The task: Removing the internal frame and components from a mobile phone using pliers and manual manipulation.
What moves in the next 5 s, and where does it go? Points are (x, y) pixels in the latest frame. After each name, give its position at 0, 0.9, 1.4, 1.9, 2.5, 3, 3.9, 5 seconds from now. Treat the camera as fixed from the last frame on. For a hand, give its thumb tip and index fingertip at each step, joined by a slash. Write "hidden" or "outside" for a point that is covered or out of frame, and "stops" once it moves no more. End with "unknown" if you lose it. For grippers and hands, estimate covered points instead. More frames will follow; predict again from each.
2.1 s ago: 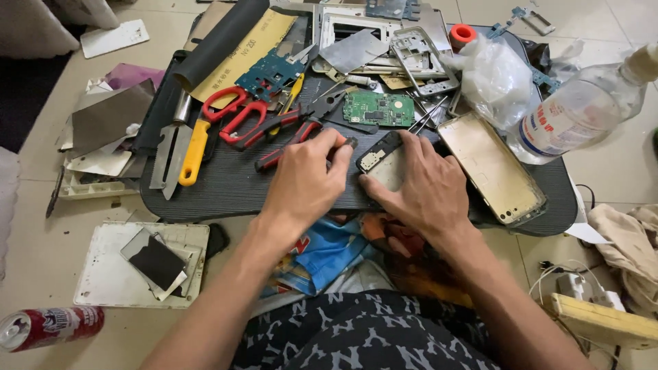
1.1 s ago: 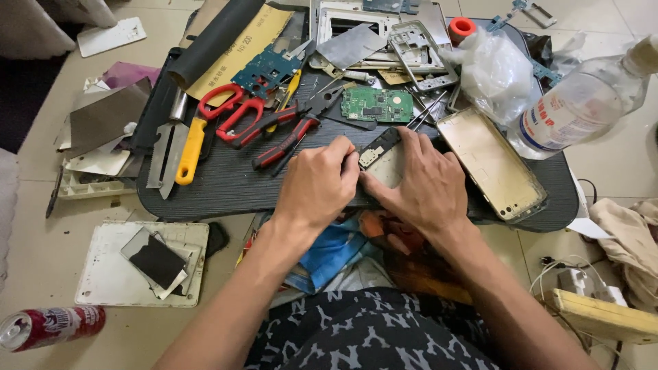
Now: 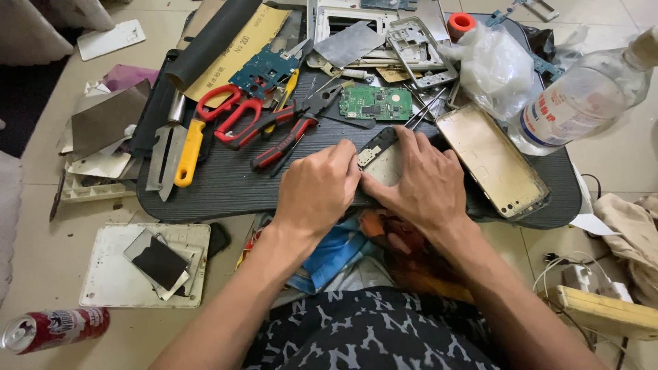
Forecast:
phone internal metal frame: (391, 165) (390, 165) (387, 162) (384, 161) (391, 180) (385, 177) stops
razor blade: hidden (360, 145) (349, 153) (349, 152) (351, 136) (344, 129) (348, 131) (351, 134)
left hand: (353, 157)/(349, 163) (357, 150)/(349, 155) (343, 159)/(339, 168) (341, 155)/(345, 163) (350, 148)/(354, 154) (341, 139)/(348, 146) (345, 137)/(349, 146) (348, 142)/(348, 152)
right hand: (363, 176)/(397, 127) (363, 173)/(395, 126) (362, 170)/(393, 127) (357, 165)/(400, 120) (381, 142)/(407, 141) (379, 139)/(395, 150) (383, 138)/(396, 136) (384, 139)/(396, 138)

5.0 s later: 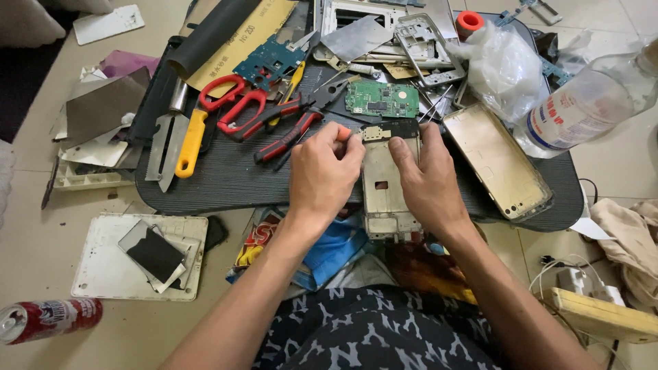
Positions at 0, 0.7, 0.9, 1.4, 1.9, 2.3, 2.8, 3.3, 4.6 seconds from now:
phone internal metal frame: (391, 181) (391, 182) (391, 183) (390, 181) (390, 181) (392, 183) (401, 191) (404, 174) (382, 186)
razor blade: (359, 133) (359, 136) (359, 135) (355, 133) (358, 134) (350, 130) (331, 117) (346, 135) (347, 131)
left hand: (356, 140)/(356, 150) (358, 144)/(359, 153) (358, 142)/(356, 151) (349, 139)/(351, 148) (356, 141)/(353, 152) (350, 137)/(350, 147) (328, 125)/(334, 131) (347, 140)/(347, 148) (346, 138)/(350, 145)
right hand: (393, 139)/(404, 138) (388, 140)/(401, 143) (390, 141)/(401, 145) (391, 141)/(401, 145) (390, 141)/(402, 146) (385, 142)/(394, 144) (391, 151)/(387, 148) (401, 117)/(396, 138) (395, 165)/(406, 164)

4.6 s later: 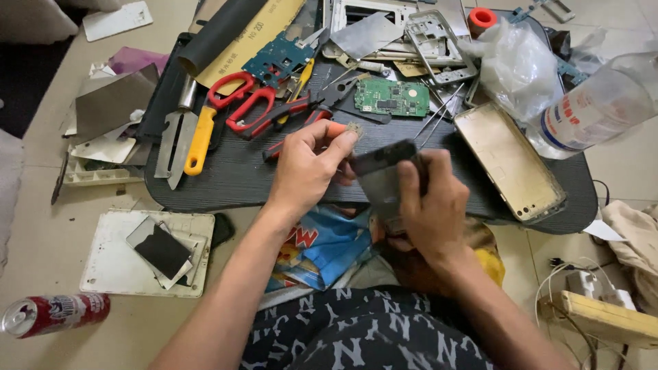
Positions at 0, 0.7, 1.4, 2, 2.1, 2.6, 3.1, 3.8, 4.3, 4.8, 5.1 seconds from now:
phone internal metal frame: (389, 185) (378, 161) (353, 165) (346, 196) (341, 192) (376, 183) (377, 186) (377, 187) (395, 172) (418, 156) (428, 152)
razor blade: (354, 129) (351, 125) (351, 123) (348, 121) (347, 119) (349, 119) (358, 126) (359, 127) (376, 138) stops
red and black pliers: (311, 106) (311, 106) (311, 106) (311, 106) (311, 106) (311, 106) (311, 106) (311, 106) (311, 106) (314, 103) (344, 131)
left hand: (354, 137)/(357, 144) (350, 132)/(353, 139) (348, 133)/(348, 137) (345, 129)/(348, 132) (343, 128)/(348, 131) (347, 125)/(350, 127) (355, 133)/(354, 132) (357, 134)/(353, 134) (357, 125)/(361, 105) (302, 121)/(292, 93) (311, 152)/(317, 133)
right hand: (402, 164)/(413, 163) (382, 167)/(389, 158) (335, 185)/(362, 175) (341, 172)/(338, 162) (339, 171)/(361, 145) (387, 129)/(390, 132) (387, 134)/(394, 133) (387, 135)/(392, 136) (400, 130)/(410, 133) (438, 108)/(436, 118) (445, 104)/(442, 108)

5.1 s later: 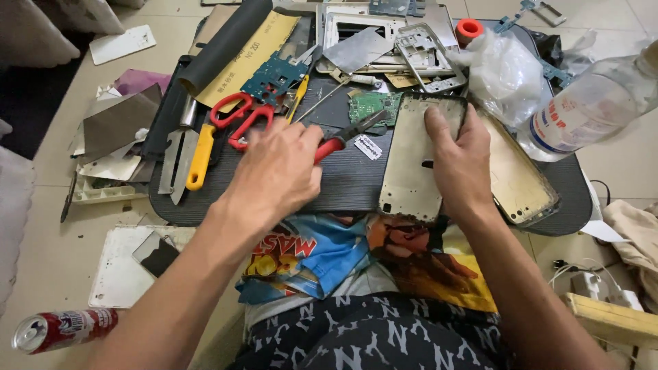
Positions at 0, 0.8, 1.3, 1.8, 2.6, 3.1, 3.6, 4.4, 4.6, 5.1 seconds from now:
phone internal metal frame: (419, 158) (418, 169) (420, 179) (425, 171) (425, 174) (441, 164) (432, 168) (445, 169) (443, 173) (442, 164)
red and black pliers: (335, 142) (344, 147) (358, 159) (356, 158) (354, 168) (355, 171) (361, 175) (360, 185) (358, 180) (358, 180)
left hand: (306, 163)/(312, 144) (312, 175)/(326, 148) (339, 194)/(345, 180) (339, 196)/(347, 197) (323, 204)/(336, 177) (327, 207)/(343, 180) (329, 208)/(345, 173) (331, 220)/(344, 190) (325, 210)/(337, 177) (326, 208)/(337, 198)
right hand: (433, 111)/(431, 116) (419, 121)/(424, 126) (433, 121)/(429, 137) (446, 107)/(441, 131) (437, 117)/(437, 135) (456, 101)/(452, 127) (447, 103)/(443, 127) (456, 106)/(448, 123) (454, 114)/(447, 115) (449, 106)/(447, 129)

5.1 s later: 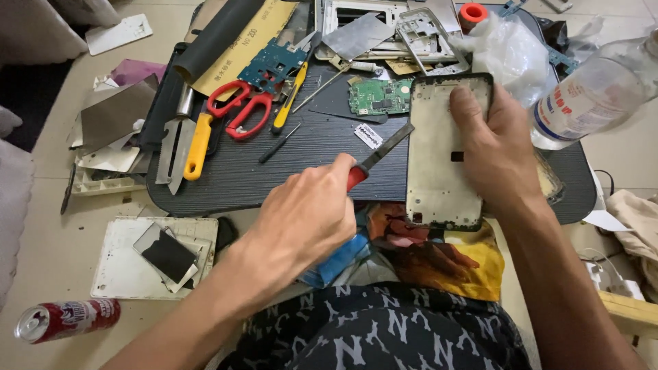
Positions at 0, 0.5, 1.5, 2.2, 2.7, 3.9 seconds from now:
phone internal metal frame: (447, 152) (445, 153) (443, 152) (439, 149) (440, 142) (435, 122)
left hand: (329, 196)/(340, 187) (334, 202)/(348, 183) (328, 197)/(346, 161) (329, 196)/(348, 165) (325, 191)/(345, 158) (322, 207)/(339, 168)
right hand: (455, 92)/(453, 116) (462, 89)/(455, 113) (459, 88)/(449, 98) (455, 88)/(450, 113) (460, 78)/(454, 100) (441, 96)/(433, 114)

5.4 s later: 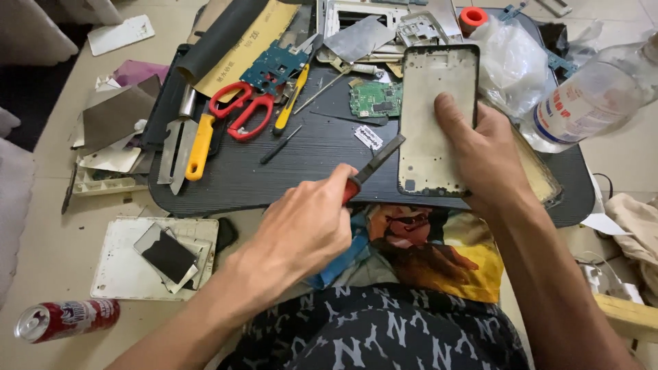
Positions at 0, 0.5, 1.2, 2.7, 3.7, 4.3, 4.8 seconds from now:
phone internal metal frame: (437, 121) (443, 115) (442, 108) (459, 99) (467, 93) (455, 104) (445, 107)
left hand: (331, 211)/(352, 177) (323, 208)/(344, 169) (330, 210)/(353, 173) (320, 211)/(348, 172) (331, 212)/(341, 186) (322, 209)/(339, 173) (337, 216)/(358, 199)
right hand: (442, 91)/(439, 126) (447, 86)/(439, 117) (450, 82)/(444, 113) (473, 72)/(457, 102) (469, 72)/(457, 90) (465, 83)/(450, 97) (456, 83)/(439, 109)

